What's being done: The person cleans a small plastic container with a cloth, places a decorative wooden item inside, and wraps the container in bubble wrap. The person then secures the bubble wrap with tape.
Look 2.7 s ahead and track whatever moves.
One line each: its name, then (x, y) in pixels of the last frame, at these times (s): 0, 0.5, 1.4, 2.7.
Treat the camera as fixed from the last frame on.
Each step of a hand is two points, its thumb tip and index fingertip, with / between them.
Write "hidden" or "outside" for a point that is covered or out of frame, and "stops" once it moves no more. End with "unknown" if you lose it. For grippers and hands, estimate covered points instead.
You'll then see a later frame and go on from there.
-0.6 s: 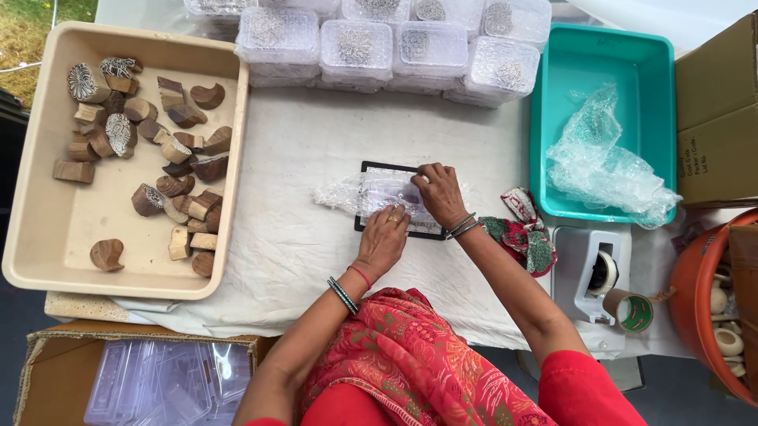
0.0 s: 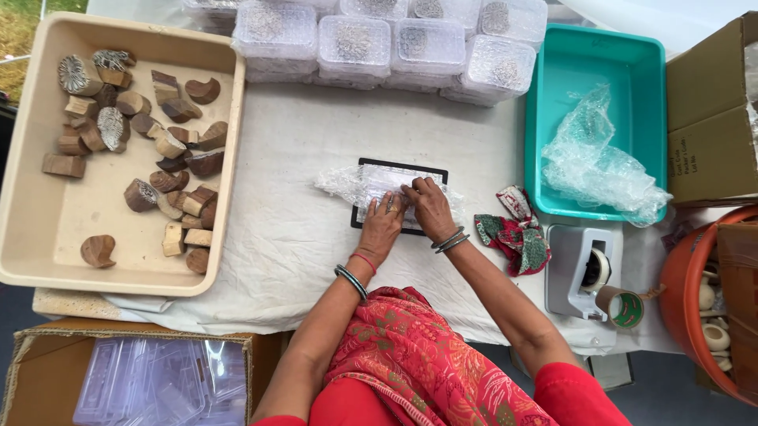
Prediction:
left hand: (395, 219)/(403, 200) (391, 211)/(397, 190) (396, 213)/(388, 195) (396, 213)/(394, 189)
right hand: (414, 199)/(403, 185) (415, 212)/(405, 192) (430, 218)/(431, 210) (431, 192)/(426, 170)

